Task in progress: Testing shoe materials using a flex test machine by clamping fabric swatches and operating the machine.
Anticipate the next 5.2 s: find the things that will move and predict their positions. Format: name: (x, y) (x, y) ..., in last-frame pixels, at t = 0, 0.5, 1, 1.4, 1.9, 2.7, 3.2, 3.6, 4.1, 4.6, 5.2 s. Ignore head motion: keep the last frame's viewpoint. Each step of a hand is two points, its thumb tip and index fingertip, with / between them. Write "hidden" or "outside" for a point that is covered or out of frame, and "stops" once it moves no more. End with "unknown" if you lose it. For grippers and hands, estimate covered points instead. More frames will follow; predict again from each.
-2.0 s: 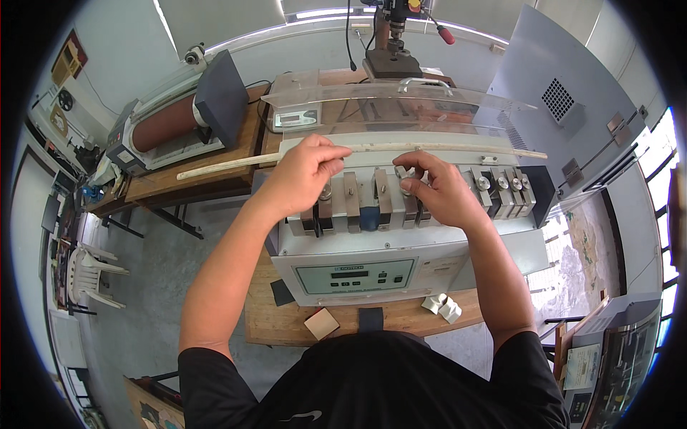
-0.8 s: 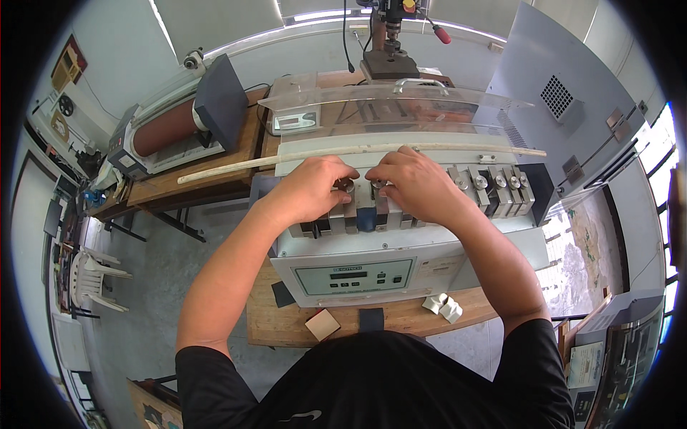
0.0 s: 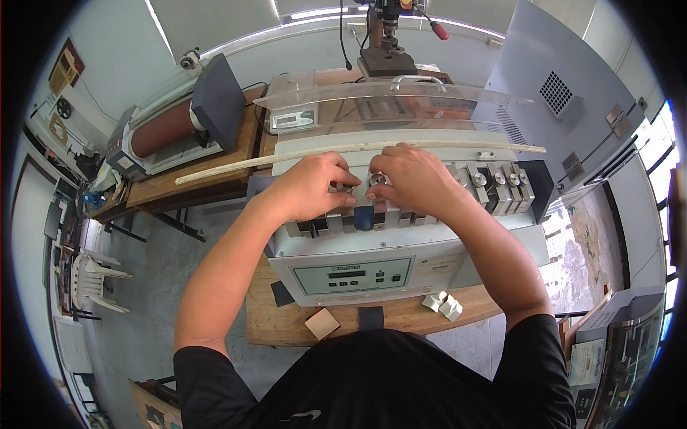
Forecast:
left hand: (341, 201)/(357, 182) (340, 196)/(358, 178) (339, 195)/(351, 171) (338, 195)/(349, 173) (336, 184)/(349, 165) (317, 174)/(338, 154) (333, 177)/(344, 155) (327, 179)/(341, 154) (317, 167)/(340, 148) (320, 180)/(339, 158) (354, 190)/(339, 184)
right hand: (374, 193)/(378, 176) (379, 195)/(379, 175) (375, 193)/(374, 169) (385, 196)/(384, 175) (409, 173)/(390, 171) (408, 169)/(402, 176) (407, 171)/(390, 174) (408, 170)/(388, 173) (408, 171)/(393, 173) (408, 174)/(391, 173) (386, 186)/(372, 177)

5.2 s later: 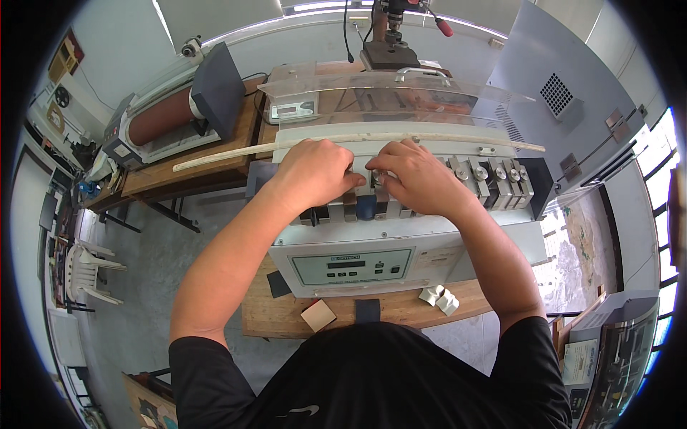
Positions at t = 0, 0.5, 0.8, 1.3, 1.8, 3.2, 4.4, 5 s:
left hand: (356, 179)/(341, 173) (352, 185)/(339, 176) (348, 186)/(342, 175) (379, 203)/(367, 163) (380, 210)/(369, 167) (379, 212)/(369, 169) (377, 207)/(369, 165) (379, 208)/(367, 162)
right hand: (388, 176)/(375, 167) (381, 181)/(374, 172) (380, 181)/(376, 171) (389, 184)/(377, 172) (384, 183)/(379, 169) (381, 182)/(389, 169) (370, 182)/(382, 167) (372, 184)/(385, 165)

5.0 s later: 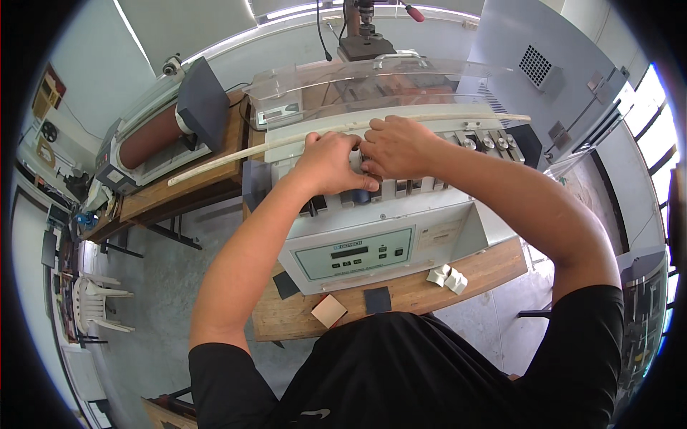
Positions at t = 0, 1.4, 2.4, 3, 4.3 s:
left hand: (374, 192)/(357, 150) (348, 199)/(336, 156) stops
right hand: (364, 169)/(374, 150) (336, 177)/(345, 160) (345, 175)/(352, 161) (345, 177)/(349, 158) (341, 173)/(360, 166)

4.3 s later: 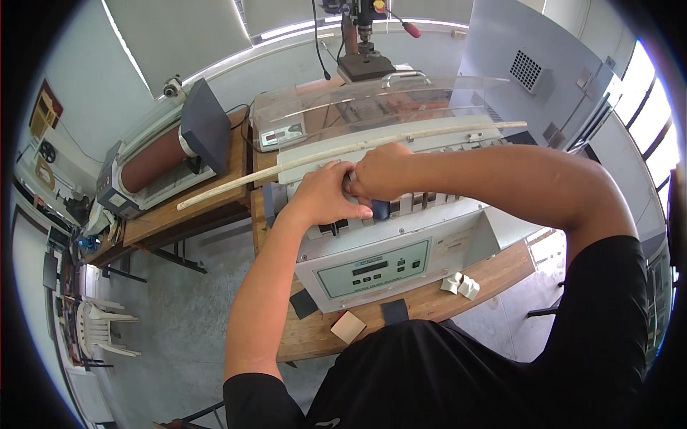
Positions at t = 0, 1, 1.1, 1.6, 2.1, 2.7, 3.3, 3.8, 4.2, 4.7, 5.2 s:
right hand: (359, 192)/(376, 184) (351, 203)/(351, 185) (349, 203)/(349, 184) (355, 210)/(364, 189) (357, 203)/(359, 183) (365, 204)/(362, 188) (376, 194)/(362, 194) (370, 195)/(363, 185) (369, 198)/(362, 185) (364, 202)/(362, 183) (361, 204)/(361, 184)

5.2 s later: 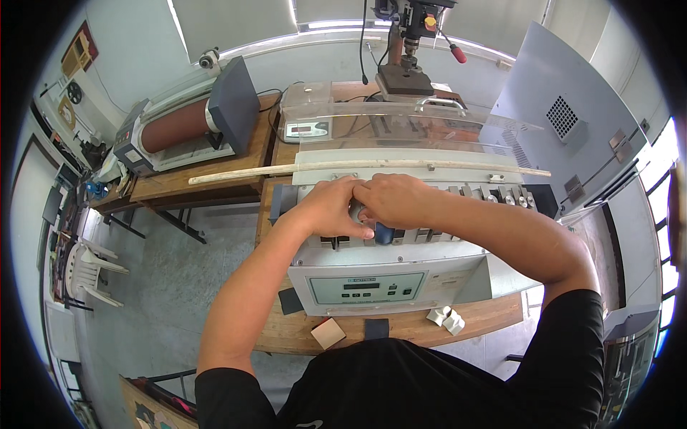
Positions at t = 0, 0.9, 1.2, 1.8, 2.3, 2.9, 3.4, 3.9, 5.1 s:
right hand: (366, 221)/(370, 201) (365, 217)/(368, 198) (360, 210)/(382, 206) (382, 180)/(379, 172) (382, 192)/(380, 190) (356, 206)/(361, 200) (352, 221)/(358, 206) (372, 221)/(360, 221) (377, 212)/(361, 208)

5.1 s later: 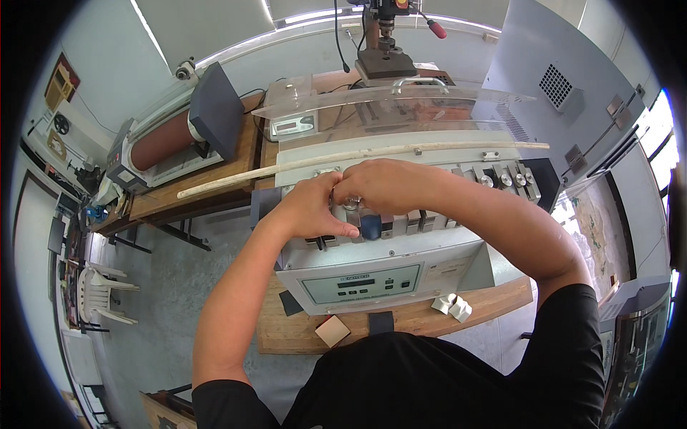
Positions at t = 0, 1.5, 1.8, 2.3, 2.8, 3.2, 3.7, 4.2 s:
left hand: (355, 237)/(346, 187) (358, 226)/(354, 180) (358, 227)/(356, 184) (359, 229)/(352, 180) (357, 231)/(356, 183) (351, 214)/(353, 188) (354, 225)/(354, 187) (351, 224)/(357, 182)
right hand: (364, 205)/(348, 203) (362, 198)/(361, 187) (359, 204)/(355, 184) (366, 204)/(365, 190) (350, 198)/(370, 194) (356, 208)/(355, 187) (358, 204)/(368, 191) (350, 206)/(364, 189)

